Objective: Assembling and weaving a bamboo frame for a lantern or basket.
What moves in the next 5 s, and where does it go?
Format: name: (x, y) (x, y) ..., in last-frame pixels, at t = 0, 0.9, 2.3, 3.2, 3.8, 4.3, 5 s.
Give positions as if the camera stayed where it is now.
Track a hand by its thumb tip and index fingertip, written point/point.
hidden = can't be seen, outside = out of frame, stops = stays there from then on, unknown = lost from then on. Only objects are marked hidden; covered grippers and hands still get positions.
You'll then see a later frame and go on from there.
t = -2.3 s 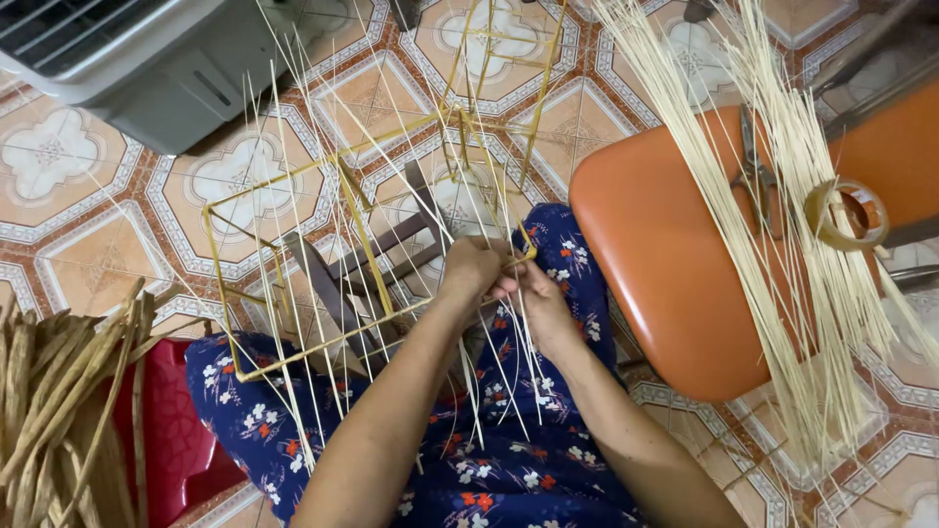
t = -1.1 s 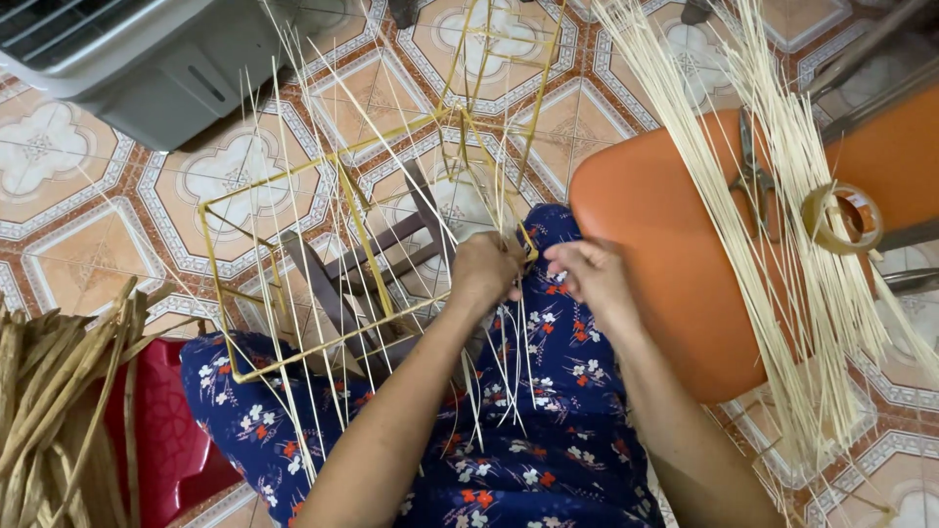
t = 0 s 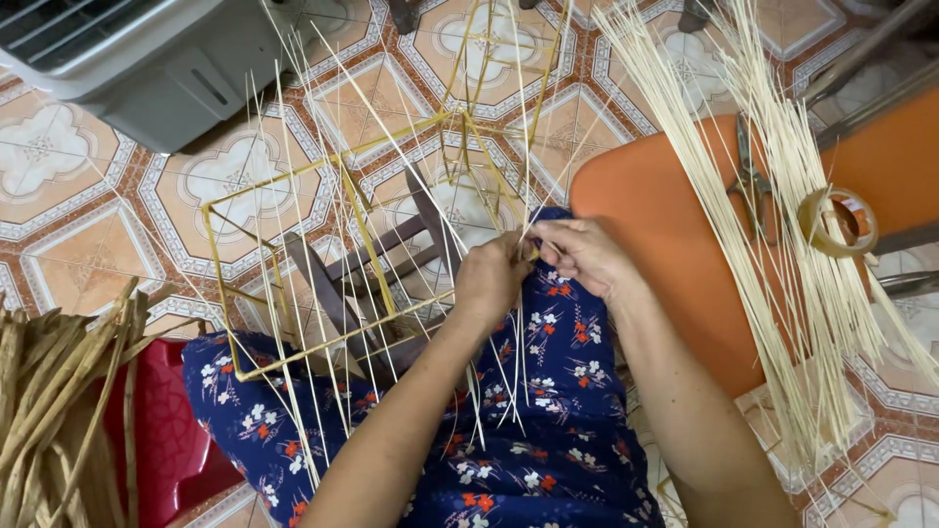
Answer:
left hand: (530, 265)/(527, 250) (530, 255)/(518, 257) (554, 259)/(548, 249) (552, 257)/(539, 245) (550, 260)/(538, 234) (558, 250)/(541, 219) (538, 267)/(546, 251)
right hand: (541, 227)/(532, 240) (540, 231)/(533, 241) (584, 263)/(583, 257) (534, 265)/(552, 266) (547, 265)/(550, 261) (547, 254)/(548, 256) (566, 248)/(563, 252)

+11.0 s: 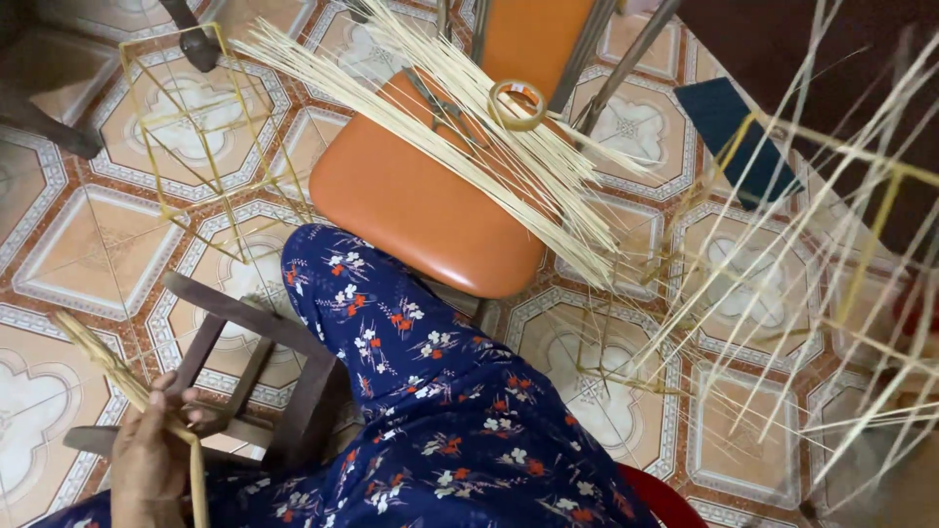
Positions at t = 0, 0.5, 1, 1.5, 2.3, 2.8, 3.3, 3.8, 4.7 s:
yellow wire frame with bamboo sticks attached: (807, 279) (697, 346) (694, 339) (694, 339) hidden hidden hidden hidden hidden
flat dried fiber strip: (144, 396) (103, 393) (136, 353) (259, 349) outside outside outside outside (150, 388)
left hand: (158, 393)/(176, 378) (95, 405)/(136, 390) (132, 374)/(178, 360) (265, 398)/(286, 383) (72, 409)/(28, 409) (73, 390)/(54, 394) (76, 383)/(76, 384) (96, 376)/(91, 375) (114, 350)/(105, 351)
right hand: outside/(937, 392) (786, 418)/(779, 421) (808, 410)/(821, 411) (490, 227)/(472, 216) (127, 340)/(113, 336) (127, 354)/(121, 352) (104, 361)/(95, 360) (105, 360)/(95, 353) (133, 329)/(131, 331)

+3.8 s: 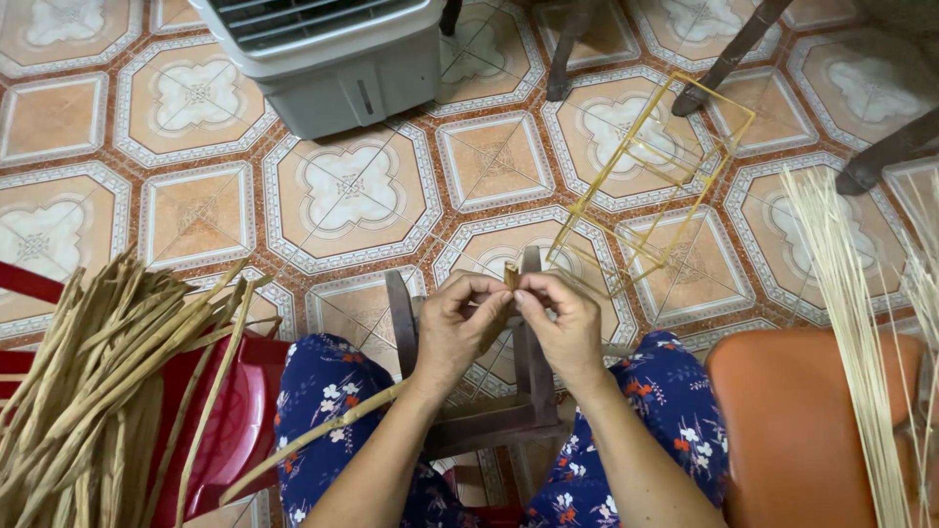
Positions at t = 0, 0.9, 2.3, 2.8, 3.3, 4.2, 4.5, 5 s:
bare yellow wire frame: (653, 183) (653, 183) (653, 183) (653, 183) (653, 183) (653, 183) (674, 187) (711, 155)
flat dried fiber strip: (399, 392) (506, 328) (497, 266) (457, 305) (652, 354) (660, 292) (661, 286) (668, 280)
left hand: (506, 297)/(501, 290) (521, 287)/(516, 281) (183, 256)/(189, 269) unknown
right hand: (520, 294)/(521, 283) (537, 281)/(532, 279) (786, 279)/(774, 275) (848, 341)/(833, 325) (769, 277)/(743, 267) (682, 282)/(655, 284) (672, 281)/(646, 283) (681, 270)/(655, 273)

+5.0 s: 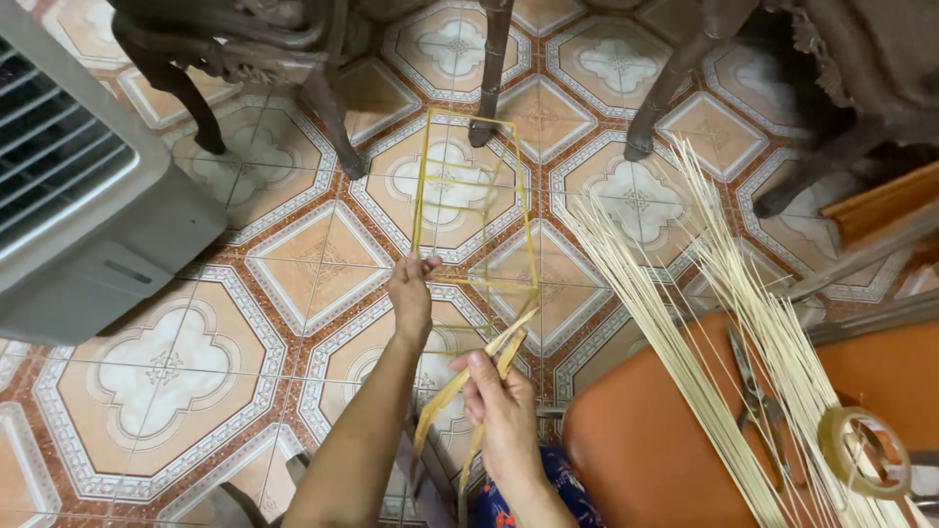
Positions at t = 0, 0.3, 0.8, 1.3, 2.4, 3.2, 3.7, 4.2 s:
bare yellow wire frame: (472, 213) (363, 174) outside outside outside outside outside outside
flat dried fiber strip: (469, 374) (471, 370) (497, 420) (519, 501) outside outside outside outside
left hand: (413, 255)/(427, 265) (270, 248)/(296, 269) outside outside outside outside outside outside
right hand: (475, 360)/(456, 370) (498, 343)/(477, 352) (547, 354)/(522, 370) (537, 342)/(494, 361) (581, 508)/(560, 518) (594, 521)/(571, 509) outside outside

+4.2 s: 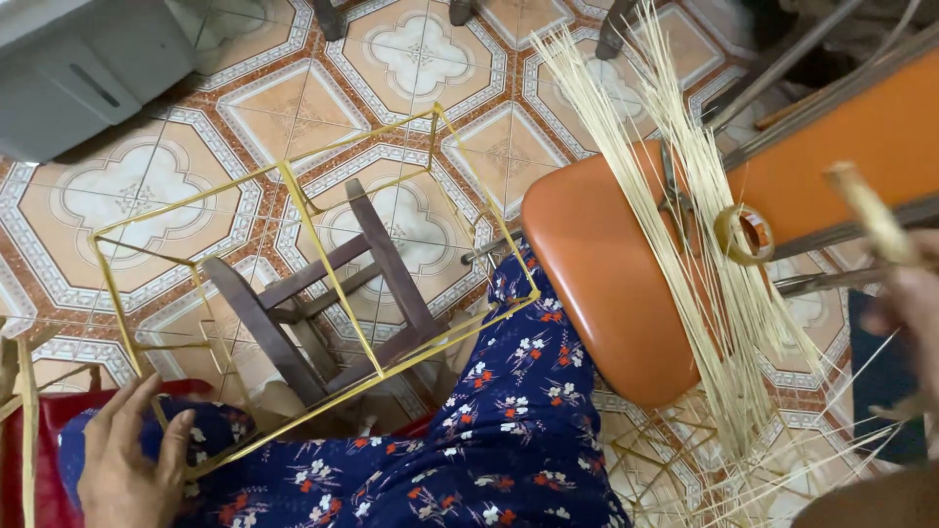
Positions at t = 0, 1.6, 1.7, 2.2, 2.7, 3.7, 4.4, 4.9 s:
bare yellow wire frame: (323, 279) (347, 276) (356, 271) (351, 263) (353, 262) (351, 262) (342, 268) (357, 263)
flat dried fiber strip: (877, 227) hidden (500, 381) (283, 426) (247, 435) (253, 513) (222, 355) (242, 455)
left hand: (190, 414)/(154, 383) (166, 428)/(169, 403) (164, 432)/(168, 407) (171, 442)/(177, 415) (186, 449)/(186, 433) (205, 463)/(195, 457) (207, 461)/(194, 452) (217, 459)/(214, 440)

